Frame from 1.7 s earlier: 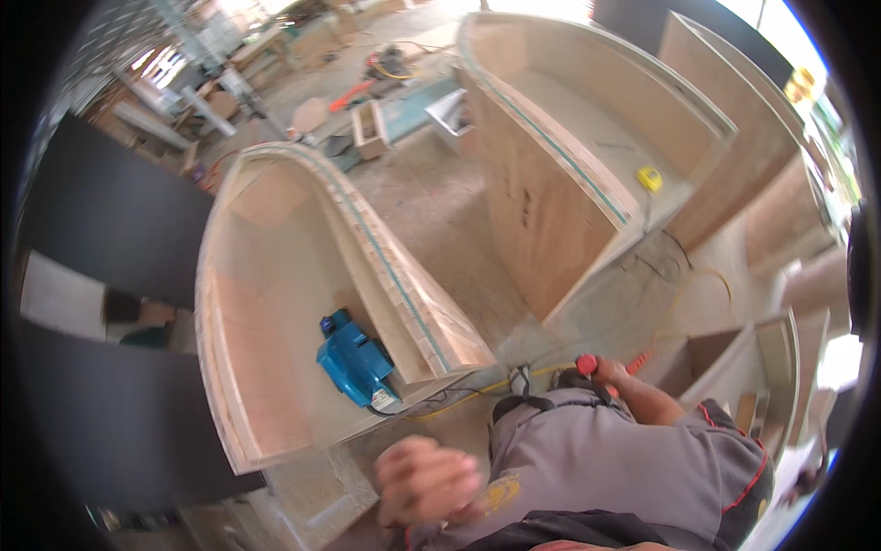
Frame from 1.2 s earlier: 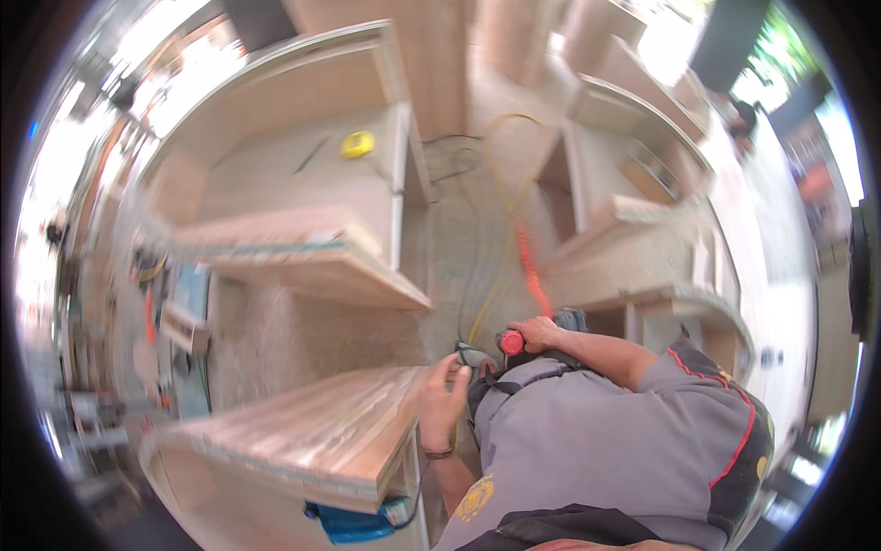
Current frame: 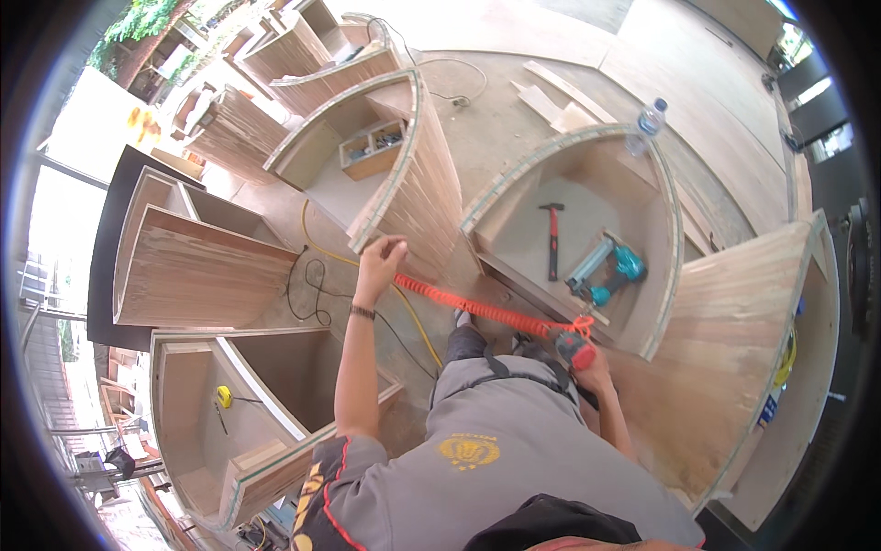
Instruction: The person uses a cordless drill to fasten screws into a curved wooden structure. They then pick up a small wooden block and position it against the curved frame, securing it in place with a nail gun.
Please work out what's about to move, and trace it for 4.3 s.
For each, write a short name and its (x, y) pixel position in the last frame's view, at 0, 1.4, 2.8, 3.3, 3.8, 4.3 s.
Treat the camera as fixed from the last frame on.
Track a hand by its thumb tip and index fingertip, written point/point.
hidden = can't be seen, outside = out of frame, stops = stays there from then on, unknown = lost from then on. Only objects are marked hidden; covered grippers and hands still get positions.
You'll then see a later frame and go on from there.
grey and red cordless drill: (574, 351) (532, 348) hidden hidden hidden hidden
left hand: (401, 245)/(403, 242) (348, 166)/(347, 160) (140, 252)/(110, 248) (126, 212)/(117, 204) (179, 132)/(181, 126) (190, 115)/(191, 115)
right hand: (571, 365)/(576, 338) (512, 345)/(525, 338) unknown

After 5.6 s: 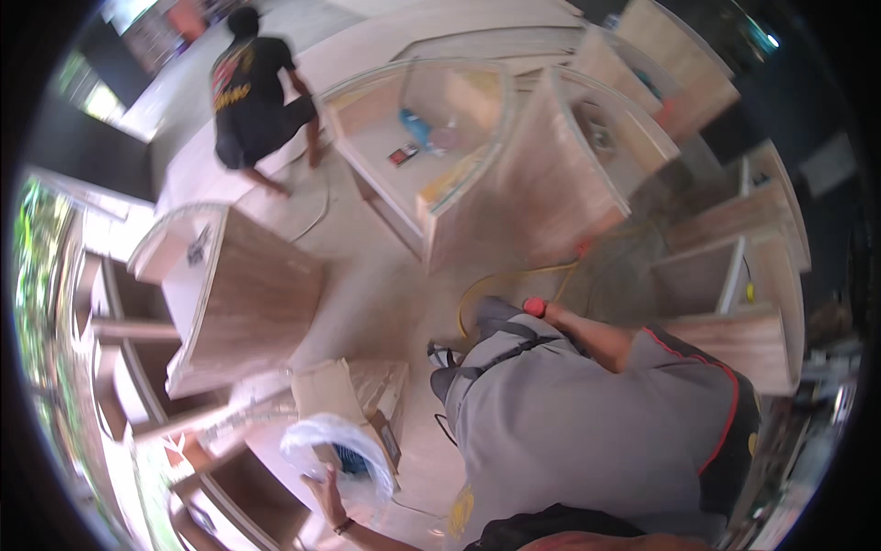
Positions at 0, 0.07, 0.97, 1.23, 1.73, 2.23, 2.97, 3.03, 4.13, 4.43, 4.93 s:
grey and red cordless drill: hidden hidden (542, 335) (547, 336) (569, 332) (627, 317) (659, 318) (668, 312) (694, 180) (692, 159) (693, 113)
cardboard box with white plastic bag of screws: (341, 444) (343, 449) (349, 447) (356, 428) (448, 326) (614, 212) (615, 180) (611, 179) (636, 153) stops
long blue screw: hidden hidden hidden hidden hidden hidden hidden hidden hidden (683, 130) (657, 103)
left hand: (324, 475)/(311, 470) (332, 468)/(319, 459) (353, 450)/(338, 436) (361, 454)/(343, 439) (418, 387)/(398, 363) (594, 225)/(588, 218) (614, 186)/(602, 182) (611, 186)/(598, 181) (680, 125)/(679, 131) (684, 125)/(680, 129) (663, 105)/(657, 106)

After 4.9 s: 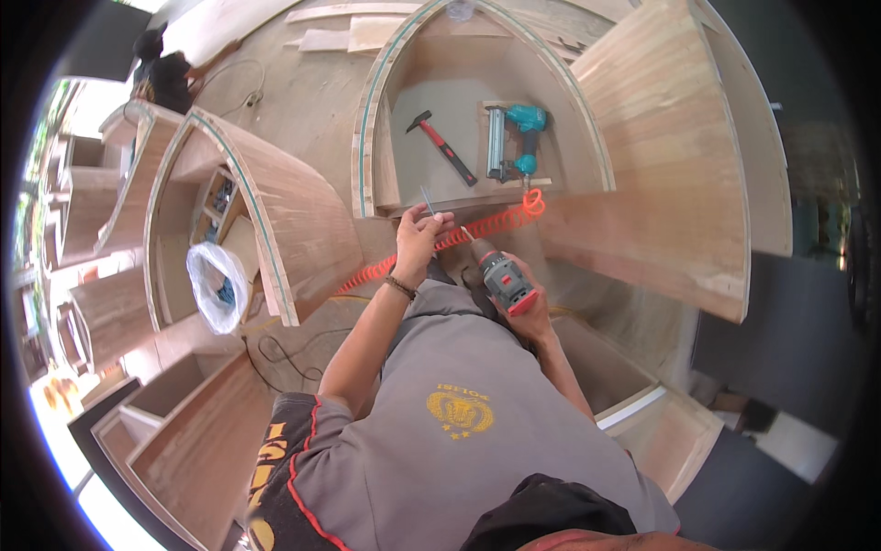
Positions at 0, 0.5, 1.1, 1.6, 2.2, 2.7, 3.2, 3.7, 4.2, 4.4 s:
grey and red cordless drill: (505, 282) (542, 225) (503, 197) (497, 197) (499, 195) (500, 197) (501, 202) stops
long blue screw: (428, 202) (445, 217) (419, 196) (414, 196) (411, 195) (409, 196) (411, 213) (418, 218) stops
left hand: (436, 214)/(433, 206) (456, 212)/(461, 209) (430, 196)/(438, 189) (424, 194)/(428, 187) (428, 192)/(435, 187) (423, 194)/(429, 186) (404, 207)/(377, 208) (373, 195)/(342, 217) stops
right hand: (494, 298)/(506, 256) (536, 245)/(523, 209) (504, 221)/(491, 210) (494, 221)/(486, 215) (495, 221)/(489, 215) (494, 223)/(486, 217) (492, 226)/(486, 222) (489, 222)/(488, 218) (495, 238)/(484, 229) (486, 230)/(481, 225)

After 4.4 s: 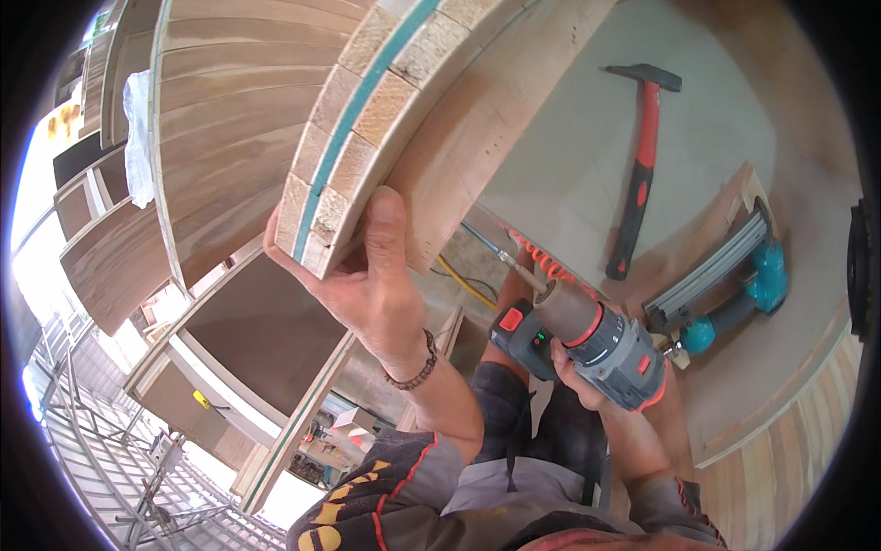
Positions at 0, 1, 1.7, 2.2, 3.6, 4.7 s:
grey and red cordless drill: (610, 354) (589, 349) (587, 338) (614, 319) (659, 376) (706, 491)
long blue screw: (480, 238) (444, 235) hidden hidden hidden hidden
left hand: (376, 196)/(300, 189) (342, 202)/(298, 184) (351, 195)/(310, 172) (488, 220)/(330, 177) (539, 260)/(534, 245) (577, 373)/(580, 337)
right hand: (557, 356)/(558, 349) (548, 354)/(552, 346) (541, 334)/(549, 296) (555, 331)/(567, 283) (616, 399)/(630, 360) (681, 482)/(705, 472)

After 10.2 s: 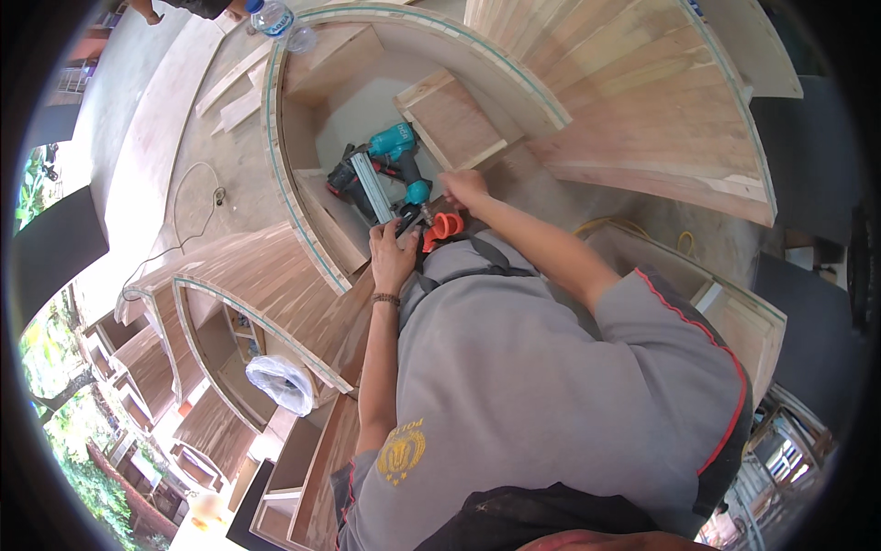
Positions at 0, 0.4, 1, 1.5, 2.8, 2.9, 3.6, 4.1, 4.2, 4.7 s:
curved wooden block: (452, 121) (453, 121) (465, 118) (493, 95) (474, 101) (475, 102) (487, 101) (494, 109) (489, 104) (483, 97)
left hand: (414, 235)/(397, 219) (415, 238)/(399, 220) (412, 239)/(400, 220) (413, 240)/(399, 220) (462, 65)/(430, 47) (462, 65)/(429, 47) (480, 84)/(461, 51) (496, 110)/(508, 84) (494, 109)/(506, 83) (486, 100)/(502, 78)
right hand: (436, 180)/(443, 187) (483, 143)/(494, 144) (506, 129)/(512, 137) (529, 141)/(519, 134) (493, 139)/(513, 140) (492, 139)/(512, 139) (504, 141)/(524, 138) stops

